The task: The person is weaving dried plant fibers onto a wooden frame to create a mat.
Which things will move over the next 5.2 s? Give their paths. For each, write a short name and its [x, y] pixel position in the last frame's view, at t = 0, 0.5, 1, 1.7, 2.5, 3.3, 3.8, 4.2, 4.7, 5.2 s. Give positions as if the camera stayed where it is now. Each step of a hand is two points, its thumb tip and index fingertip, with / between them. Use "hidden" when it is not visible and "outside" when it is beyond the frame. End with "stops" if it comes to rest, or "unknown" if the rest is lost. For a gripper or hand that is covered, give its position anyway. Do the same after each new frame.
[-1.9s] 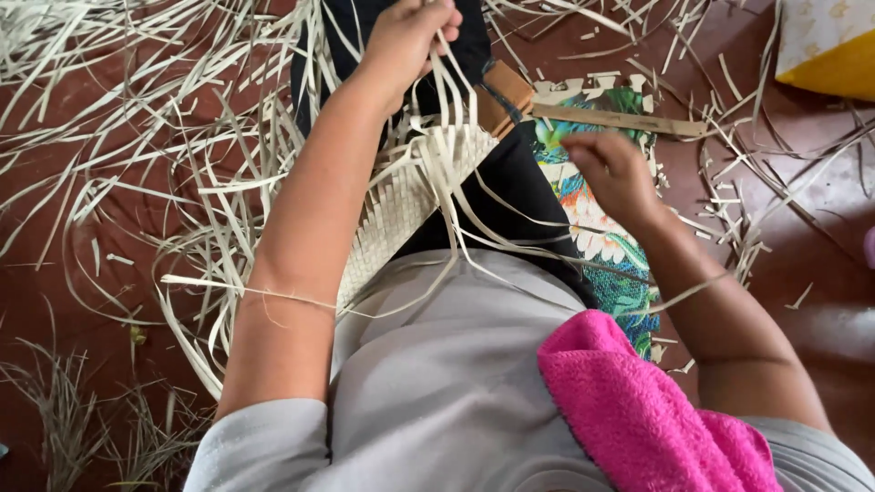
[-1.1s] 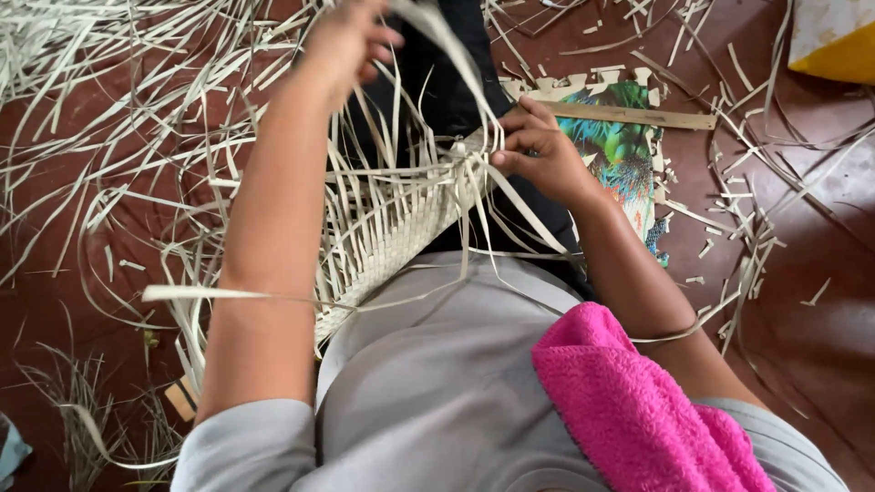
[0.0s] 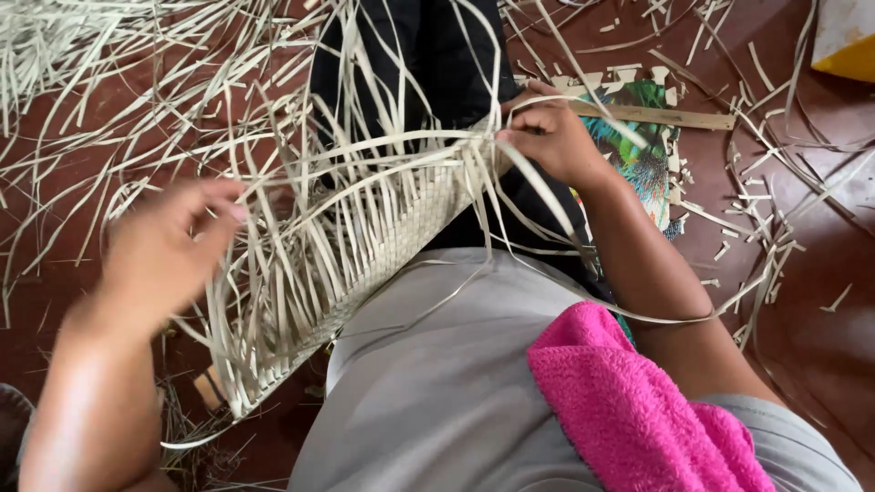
woven fiber mat on wooden frame: [366, 243] [396, 247] [404, 235] [382, 224] [391, 231] [394, 234] [396, 234] [400, 239] stops
left hand: [234, 213]/[233, 187] [500, 142]/[500, 131] [486, 132]/[503, 123] [202, 56]/[234, 83] [491, 129]/[466, 147] [483, 138]/[480, 145] [484, 142]/[480, 155] [484, 141]/[480, 144] [487, 139]/[486, 137] [486, 139]/[484, 137]

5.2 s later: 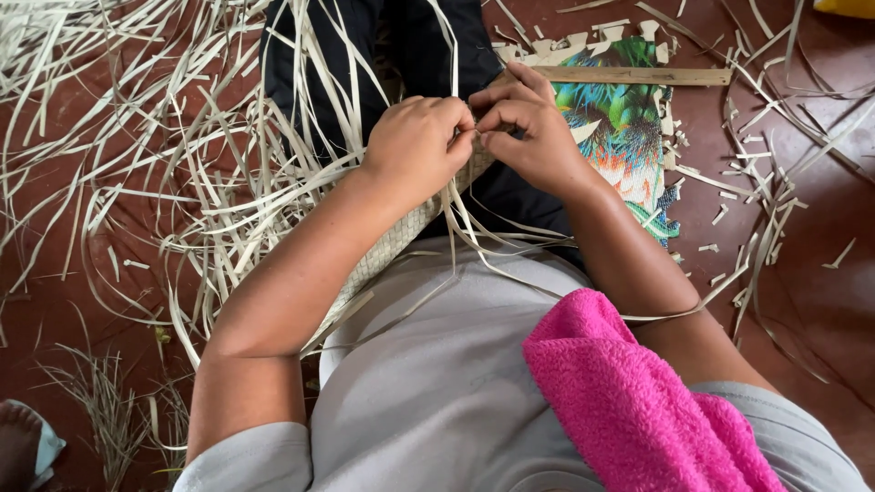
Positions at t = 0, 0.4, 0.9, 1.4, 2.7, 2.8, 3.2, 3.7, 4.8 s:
left hand: [461, 132]/[460, 131] [460, 131]/[458, 130] [464, 129]/[459, 128] [459, 139]/[461, 132] [451, 136]/[437, 144] [451, 136]/[441, 142] [453, 133]/[434, 135] stops
right hand: [485, 140]/[485, 141] [503, 131]/[483, 137] [482, 139]/[482, 139] [480, 139]/[477, 139] [478, 137]/[479, 133] [475, 139]/[477, 135] [480, 136]/[481, 135] [482, 137]/[482, 134] [479, 151]/[477, 144]

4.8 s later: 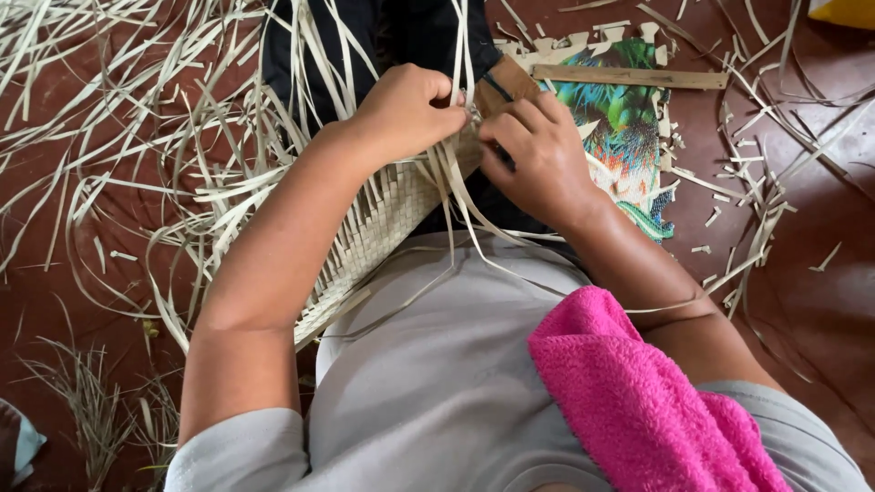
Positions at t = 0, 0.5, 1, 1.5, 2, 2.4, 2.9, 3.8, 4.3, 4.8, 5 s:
left hand: [456, 115]/[445, 124] [466, 126]/[449, 129] [463, 117]/[458, 118] [447, 123]/[450, 42] [430, 135]/[442, 34] [428, 132]/[440, 45] [424, 131]/[439, 84] [444, 124]/[440, 128] [436, 122]/[436, 129] [434, 125]/[442, 127] [444, 121]/[444, 135]
right hand: [487, 143]/[486, 135] [490, 92]/[493, 95] unknown

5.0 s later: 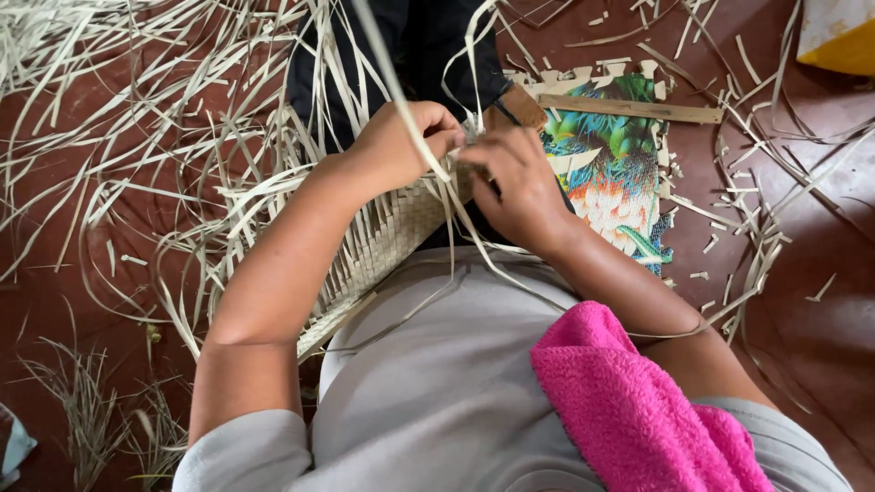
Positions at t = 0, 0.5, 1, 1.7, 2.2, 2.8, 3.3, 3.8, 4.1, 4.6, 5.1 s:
woven fiber mat on wooden frame: [376, 239] [379, 239] [386, 240] [383, 246] [386, 246] [392, 248] [388, 237] [384, 231] [383, 230] [381, 233] [395, 214]
left hand: [455, 137]/[454, 150] [458, 135]/[458, 143] [468, 144]/[459, 139] [472, 159]/[479, 157] [473, 152]/[473, 158] [482, 158]/[479, 152] [477, 146]/[476, 144] [468, 137]/[463, 144] [460, 128]/[448, 138] [476, 143]/[474, 136] outside
right hand: [469, 167]/[461, 156] [471, 146]/[467, 139] [483, 89]/[478, 87] [507, 123]/[529, 114] [487, 147]/[491, 143] [508, 132]/[505, 124] [501, 154]/[487, 135] [488, 221]/[492, 219] [629, 197]/[630, 192] [625, 146]/[630, 136] [499, 141]/[511, 141]

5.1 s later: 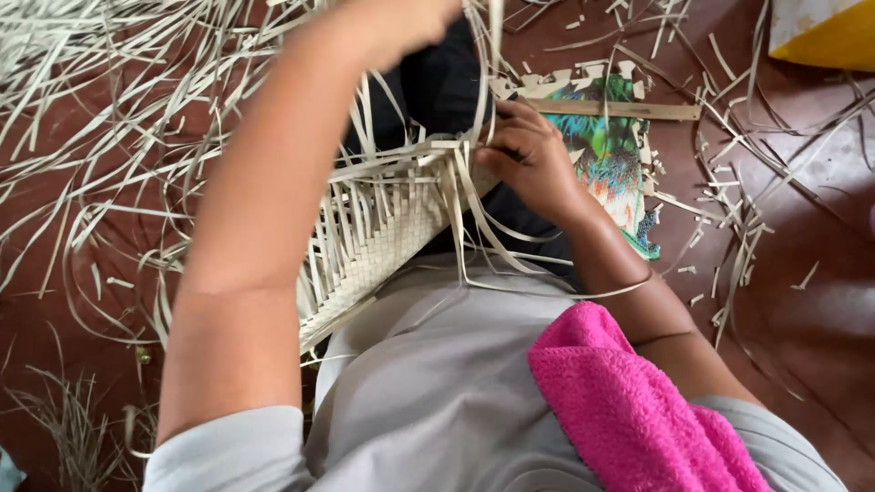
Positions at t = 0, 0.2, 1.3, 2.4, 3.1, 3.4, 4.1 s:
woven fiber mat on wooden frame: [376, 235] [369, 237] [373, 245] [376, 249] [372, 264] [365, 251] [364, 253]
left hand: [496, 8]/[480, 20] outside/[408, 42] [461, 146]/[463, 145] [472, 143]/[467, 142] [464, 170]/[459, 157] [454, 142]/[440, 144] [456, 151]/[445, 155]

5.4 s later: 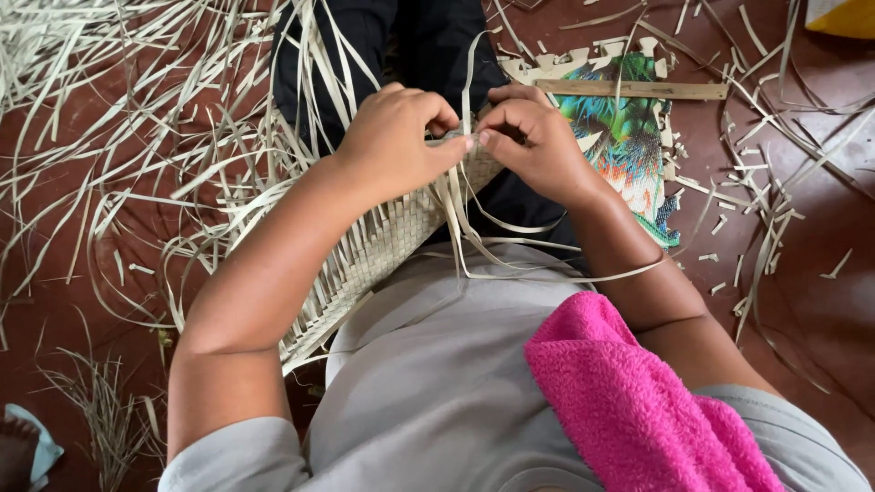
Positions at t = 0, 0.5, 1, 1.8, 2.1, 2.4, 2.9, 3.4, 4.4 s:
woven fiber mat on wooden frame: [372, 246] [372, 245] [374, 244] [383, 253] [382, 249] [390, 246] [390, 238] [403, 244] [402, 248]
left hand: [462, 144]/[448, 134] [460, 141]/[453, 148] [452, 134]/[450, 142] [476, 164]/[474, 159] [468, 149]/[467, 156] [477, 150]/[477, 154] [469, 137]/[467, 145] [476, 132]/[469, 133] [470, 134]/[472, 135]
right hand: [487, 141]/[484, 137] [485, 145]/[484, 141] [463, 161]/[474, 125] [495, 109]/[495, 109] [491, 174]/[481, 148] [494, 143]/[486, 141] outside [499, 121]/[491, 122] [486, 130]/[489, 124]

